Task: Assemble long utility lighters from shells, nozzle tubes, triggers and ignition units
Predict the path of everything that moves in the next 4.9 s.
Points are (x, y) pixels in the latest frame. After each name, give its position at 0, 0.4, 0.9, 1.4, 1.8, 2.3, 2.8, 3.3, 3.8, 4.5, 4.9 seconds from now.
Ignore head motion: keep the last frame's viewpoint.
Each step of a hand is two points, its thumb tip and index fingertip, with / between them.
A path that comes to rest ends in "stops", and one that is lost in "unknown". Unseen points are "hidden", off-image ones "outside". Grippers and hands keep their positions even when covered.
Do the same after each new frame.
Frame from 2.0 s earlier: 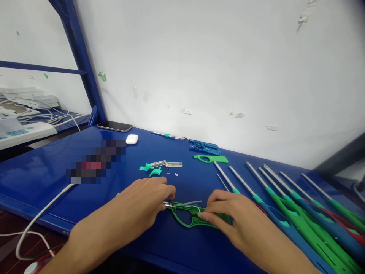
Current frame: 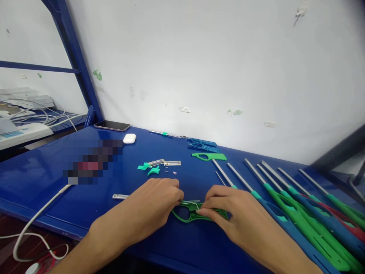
green lighter shell half: (198, 213) (198, 214) (196, 213) (196, 212) (196, 212) (195, 211) (199, 213) (199, 217) (199, 220) stops
metal nozzle tube with teal collar: (120, 196) (123, 193) (143, 198) (143, 198) (143, 198) (143, 198) (125, 194) (126, 199) (124, 199) (122, 198) (123, 197)
teal plastic trigger: (143, 167) (143, 167) (143, 167) (148, 164) (185, 207) (188, 200) (197, 211) (200, 215) (197, 217) stops
left hand: (165, 198)/(172, 214) (165, 199)/(172, 214) (152, 165)/(156, 164) (150, 165)/(150, 167) (180, 208)/(187, 214) (182, 203)/(188, 203) (184, 212)/(189, 215) (185, 218)/(194, 217) (183, 212)/(186, 220) (178, 208)/(189, 209) (169, 206)/(193, 211)
right hand: (200, 207)/(199, 216) (200, 213)/(198, 222) (199, 211)/(199, 220) (200, 211)/(199, 220) (199, 215)/(199, 219) (200, 214)/(201, 220) (204, 214)/(199, 218) (205, 215)/(200, 220) (205, 218)/(201, 225) (206, 223)/(199, 226) (206, 223)/(199, 226)

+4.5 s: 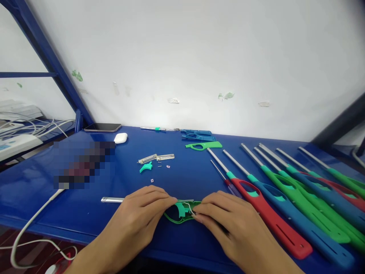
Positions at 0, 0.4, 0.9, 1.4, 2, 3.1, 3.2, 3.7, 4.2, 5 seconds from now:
metal nozzle tube with teal collar: (113, 199) (114, 198) (116, 198) (117, 198) (117, 199) (118, 198) (118, 198) (119, 197) (121, 198) (123, 197)
left hand: (168, 202)/(180, 202) (160, 201)/(184, 203) (171, 209)/(186, 205) (175, 213)/(184, 206) (175, 214)/(186, 206) (175, 215)/(187, 201) (175, 216)/(187, 199) (175, 215)/(188, 205) stops
right hand: (199, 213)/(193, 217) (199, 214)/(193, 217) (199, 213)/(191, 216) (200, 212)/(191, 216) (199, 211)/(192, 215) (199, 206)/(186, 199) (197, 207)/(183, 204) (201, 206)/(186, 204) (203, 206)/(185, 200) (196, 152)/(194, 145)

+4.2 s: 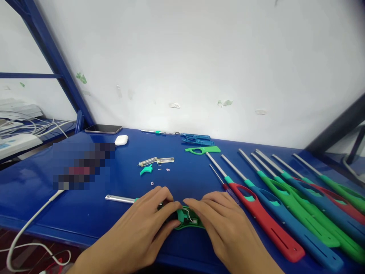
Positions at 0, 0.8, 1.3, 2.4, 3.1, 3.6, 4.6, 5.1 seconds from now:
metal nozzle tube with teal collar: (122, 199) (122, 199) (118, 199) (138, 203) stops
clear gas reservoir with valve: (166, 161) (166, 161) (163, 160) (219, 182) (214, 178) (203, 178) (205, 175) (206, 173)
tiny white valve clip: (168, 170) (168, 170) (168, 170) hidden hidden (194, 169) (197, 166) (198, 165)
left hand: (174, 217)/(187, 207) (174, 220)/(188, 209) (172, 216)/(180, 213) (169, 172)/(171, 163) (188, 171)/(187, 163) (198, 166)/(193, 170) (198, 163)/(195, 166) (198, 165)/(195, 165)
right hand: (202, 210)/(185, 203) (195, 156)/(194, 149) (168, 166)/(167, 158) (221, 185)/(218, 185) (215, 184)/(211, 182) (207, 185)/(204, 184) (207, 181)/(203, 185) (208, 179)/(202, 183)

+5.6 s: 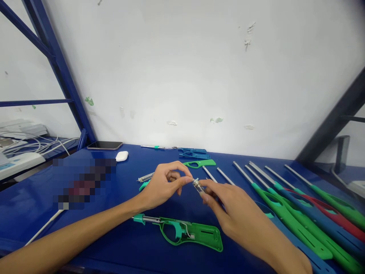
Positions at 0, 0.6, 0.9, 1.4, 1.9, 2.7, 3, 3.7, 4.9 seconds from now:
clear gas reservoir with valve: (200, 188) (198, 189) (197, 192) (195, 193) (199, 188) (204, 218) (203, 219) (199, 217) (199, 213)
left hand: (194, 179)/(190, 181) (188, 181)/(192, 185) (191, 181)/(190, 187) (185, 180)/(190, 187) (190, 178)/(192, 182) (183, 221)/(185, 227) (180, 218)/(182, 226) (177, 216)/(179, 218) (177, 218)/(181, 220)
right hand: (204, 194)/(199, 200) (203, 194)/(204, 210) (202, 198)/(203, 213) (205, 204)/(201, 214) (202, 193)/(200, 205) (209, 217)/(202, 226) (205, 216)/(200, 224) (201, 216)/(198, 225) (201, 211)/(197, 223)

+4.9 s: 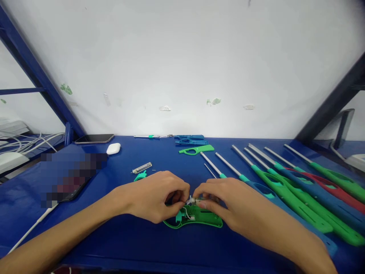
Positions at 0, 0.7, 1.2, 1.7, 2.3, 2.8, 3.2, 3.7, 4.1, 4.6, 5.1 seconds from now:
clear gas reservoir with valve: (197, 201) (197, 201) (197, 202) (197, 202) (197, 204) (199, 203) (199, 204) (198, 205) (198, 208) stops
left hand: (175, 207)/(178, 210) (175, 206)/(177, 209) (176, 205)/(180, 210) (177, 207)/(180, 212) (176, 208)/(180, 213) (182, 204)/(183, 210) (180, 205)/(182, 212) (184, 206)/(186, 208) (187, 209)/(188, 211) (185, 208)/(188, 210) (183, 209)/(187, 211)
right hand: (199, 199)/(196, 211) (200, 199)/(195, 211) (201, 199)/(199, 213) (201, 202)/(197, 214) (201, 203)/(197, 215) (200, 204)/(194, 211) (201, 204)/(196, 214) (200, 206)/(200, 214) (201, 204)/(201, 219) (202, 205)/(197, 215) (202, 210)/(198, 222)

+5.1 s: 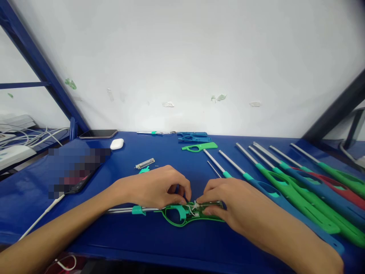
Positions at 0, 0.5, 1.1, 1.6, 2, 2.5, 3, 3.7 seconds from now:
clear gas reservoir with valve: (203, 205) (201, 209) (200, 209) (199, 209) (199, 208) (200, 208) (197, 211) (197, 213)
left hand: (185, 204)/(190, 207) (183, 208)/(189, 208) (185, 207)/(193, 210) (184, 206)/(191, 209) (183, 206)/(192, 210) (184, 205)/(192, 211) (183, 207)/(192, 212) (190, 211)/(193, 222)
right hand: (204, 206)/(201, 218) (203, 206)/(202, 224) (200, 207)/(205, 214) (201, 207)/(204, 209) (200, 209)/(202, 204) (201, 208)/(201, 205) (198, 211)/(200, 204) (200, 223)/(198, 207)

